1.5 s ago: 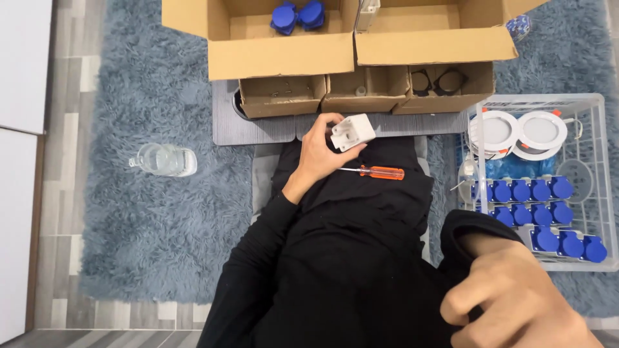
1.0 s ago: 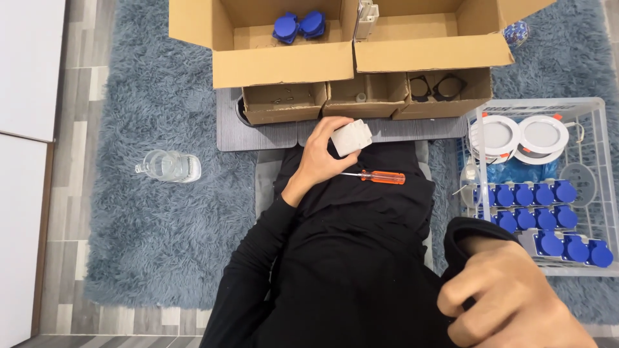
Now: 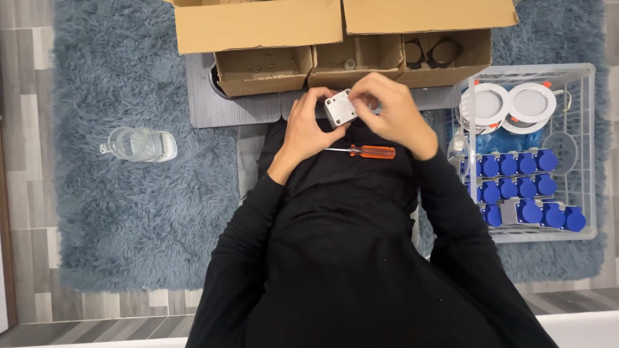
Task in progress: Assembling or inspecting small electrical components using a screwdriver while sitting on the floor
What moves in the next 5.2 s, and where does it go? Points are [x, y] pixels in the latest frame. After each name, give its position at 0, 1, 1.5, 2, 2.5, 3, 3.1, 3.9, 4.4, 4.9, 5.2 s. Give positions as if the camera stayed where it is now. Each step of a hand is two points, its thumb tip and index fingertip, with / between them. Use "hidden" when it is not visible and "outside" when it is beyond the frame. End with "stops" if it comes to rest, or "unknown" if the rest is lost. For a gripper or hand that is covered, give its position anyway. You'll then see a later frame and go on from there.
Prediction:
right hand: [354, 98]/[352, 99] [342, 96]/[338, 96] [341, 95]/[337, 95] [341, 95]/[336, 96] [341, 93]/[335, 94] [337, 94]/[333, 94] [338, 95]/[333, 95] [337, 96]/[333, 95] [339, 96]/[335, 96] stops

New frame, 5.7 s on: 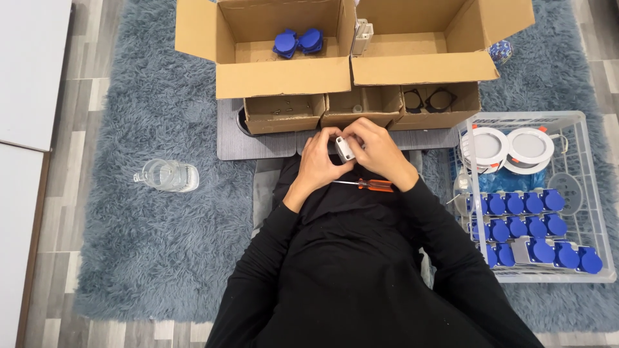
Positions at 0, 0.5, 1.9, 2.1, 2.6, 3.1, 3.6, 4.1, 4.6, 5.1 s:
right hand: [351, 138]/[344, 138] [364, 135]/[360, 133] [355, 136]/[350, 135] [355, 135]/[350, 135] [354, 135]/[350, 134] [354, 135]/[349, 134] [354, 135]/[349, 134] [355, 135]/[350, 135] [355, 136]/[350, 136] [358, 139]/[353, 139]

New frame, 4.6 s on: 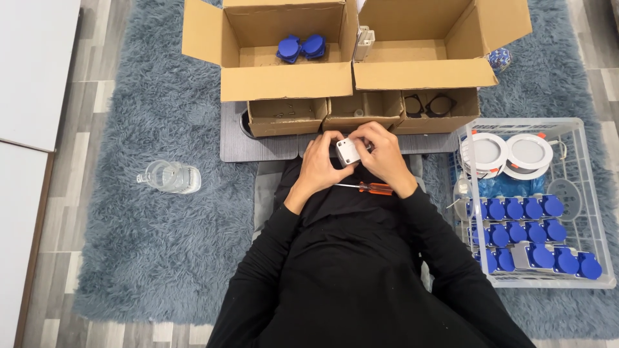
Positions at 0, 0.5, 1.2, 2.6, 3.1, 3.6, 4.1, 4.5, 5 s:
white plastic socket housing: [348, 151] [349, 150] [348, 152] [346, 168] stops
left hand: [353, 169]/[341, 140] [353, 168]/[342, 139] [352, 170]/[339, 139] [344, 185]/[340, 149] [342, 180]/[338, 146] [350, 188]/[343, 150] [351, 193]/[344, 154] [349, 188]/[340, 149] [352, 192]/[346, 157]
right hand: [356, 139]/[351, 139] [359, 142]/[354, 142] [374, 145]/[369, 142] [350, 188]/[349, 153] [353, 184]/[351, 153] [356, 180]/[353, 149] [353, 187]/[351, 148] [352, 185]/[350, 154] [355, 180]/[351, 151]

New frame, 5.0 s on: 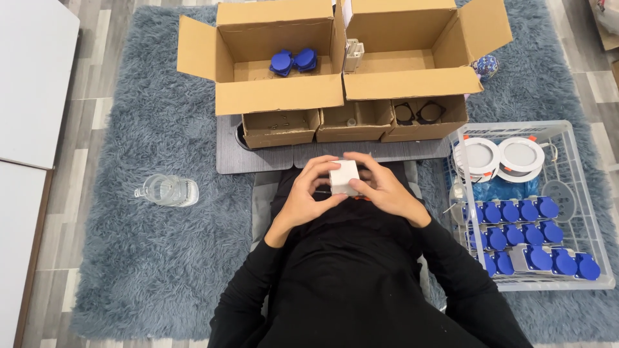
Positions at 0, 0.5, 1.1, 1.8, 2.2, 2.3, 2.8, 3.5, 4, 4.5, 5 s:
white plastic socket housing: [344, 178] [343, 175] [348, 170] [357, 66] [353, 61] [353, 70] stops
white socket with blue cap: [533, 258] [533, 258] [533, 258] [533, 258] [533, 258] [533, 258] [533, 258] [521, 259] [504, 204] [341, 173] [324, 153]
small round grey plug: hidden hidden hidden hidden hidden hidden hidden hidden hidden [329, 171] [312, 155]
left hand: [347, 198]/[340, 164] [346, 194]/[339, 160] [348, 190]/[340, 154] [338, 181]/[335, 155] [336, 180]/[334, 156] [336, 179]/[334, 158] [341, 177]/[340, 162] [341, 175]/[341, 162] [342, 178]/[340, 164] [336, 187]/[330, 160] [321, 166]/[317, 144]
right hand: [350, 186]/[345, 158] [355, 176]/[344, 155] [353, 176]/[346, 146] [368, 75]/[356, 53] [363, 70]/[355, 46] [358, 68]/[358, 41] [512, 205]/[532, 194] [522, 268]/[525, 257] [487, 221]/[506, 194] [335, 188]/[332, 162] [349, 179]/[347, 157]

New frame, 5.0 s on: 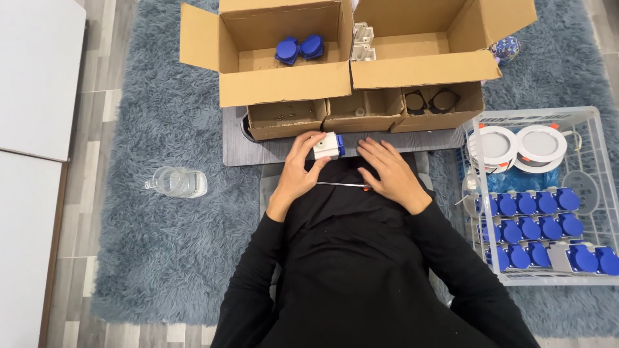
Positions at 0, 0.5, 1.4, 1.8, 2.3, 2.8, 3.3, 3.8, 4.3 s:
white socket with blue cap: [329, 146] [329, 148] [338, 149] [337, 149] [334, 149] [335, 148] [343, 152] stops
orange-handled screwdriver: [366, 187] [366, 187] [366, 187] [366, 187] [366, 187] [366, 187] [366, 187] [366, 187] [384, 185]
small round grey plug: [320, 145] [322, 146] [325, 148] [324, 145] [320, 144] [320, 143] [356, 105] [352, 100] [352, 100]
left hand: [329, 156]/[325, 133] [323, 148]/[327, 135] [328, 149]/[335, 139] [338, 145]/[325, 142] [336, 145]/[319, 144] [330, 146]/[325, 136] [357, 112]/[361, 97] [344, 159]/[345, 141] [344, 156]/[344, 141]
right hand: [358, 169]/[356, 146] [374, 162]/[375, 141] [333, 162]/[341, 134] [332, 161]/[340, 135] [331, 163]/[339, 135] [332, 162]/[339, 135] [331, 162]/[340, 135] [347, 167]/[349, 141] [393, 192]/[390, 181]

